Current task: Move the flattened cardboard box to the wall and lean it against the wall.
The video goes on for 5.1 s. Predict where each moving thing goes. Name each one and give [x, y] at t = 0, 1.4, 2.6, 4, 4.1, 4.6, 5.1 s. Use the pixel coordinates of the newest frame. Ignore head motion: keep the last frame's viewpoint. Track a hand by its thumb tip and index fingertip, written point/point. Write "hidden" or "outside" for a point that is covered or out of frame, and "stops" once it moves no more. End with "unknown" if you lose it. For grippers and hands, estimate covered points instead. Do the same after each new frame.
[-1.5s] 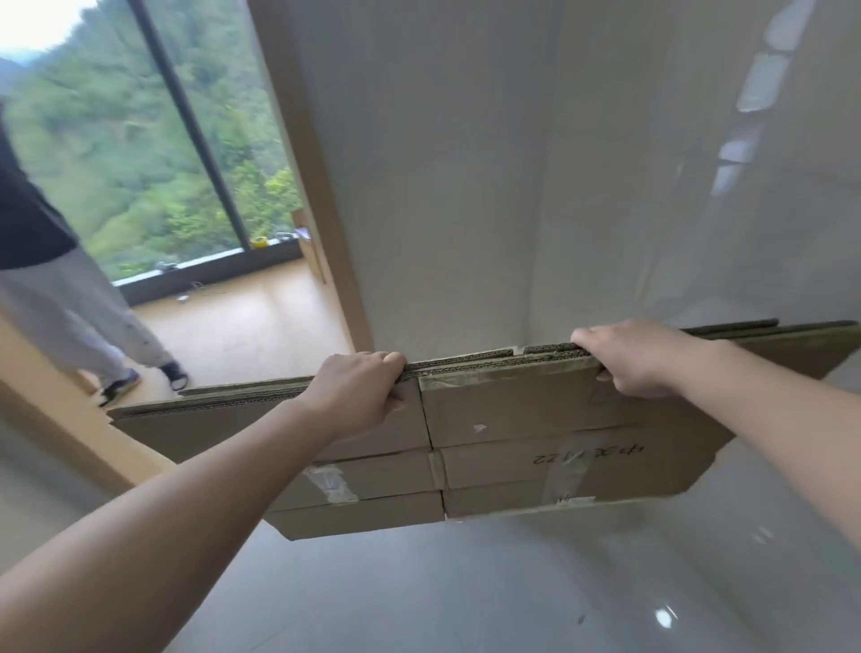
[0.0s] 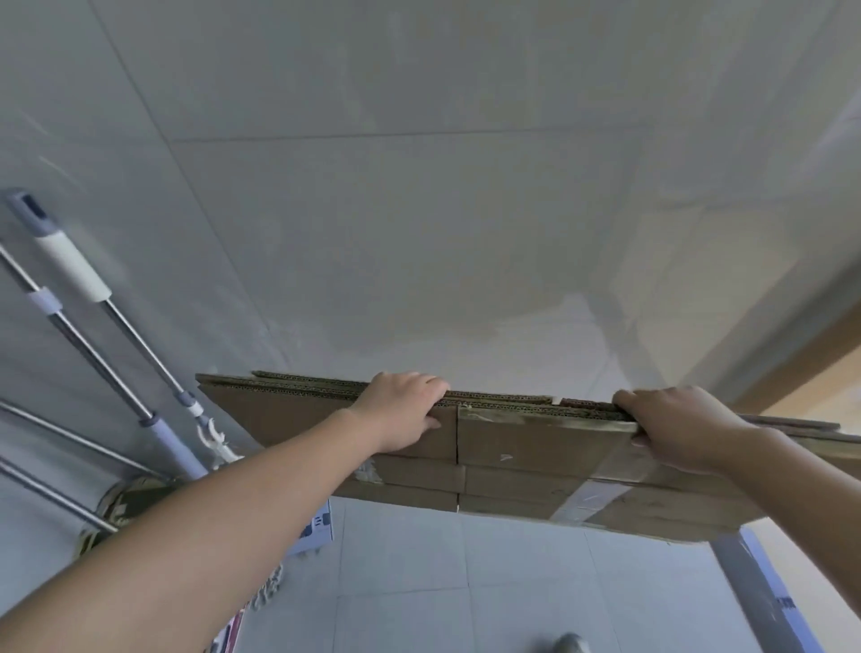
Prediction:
flattened brown cardboard boxes: [504, 455] [463, 445] [466, 438] [458, 430] [458, 431] [462, 432] [468, 430]
left hand: [444, 416]/[436, 393] [420, 430]/[416, 418] [420, 419]/[414, 403] [416, 410]/[415, 406] [417, 411]/[415, 406] [421, 414]/[418, 405] [444, 420]/[441, 413]
right hand: [631, 428]/[618, 409] [509, 419]/[504, 413] [514, 404]/[513, 389] [506, 403]/[500, 404] [501, 404]/[498, 407] [508, 402]/[508, 401] [515, 410]/[520, 405]

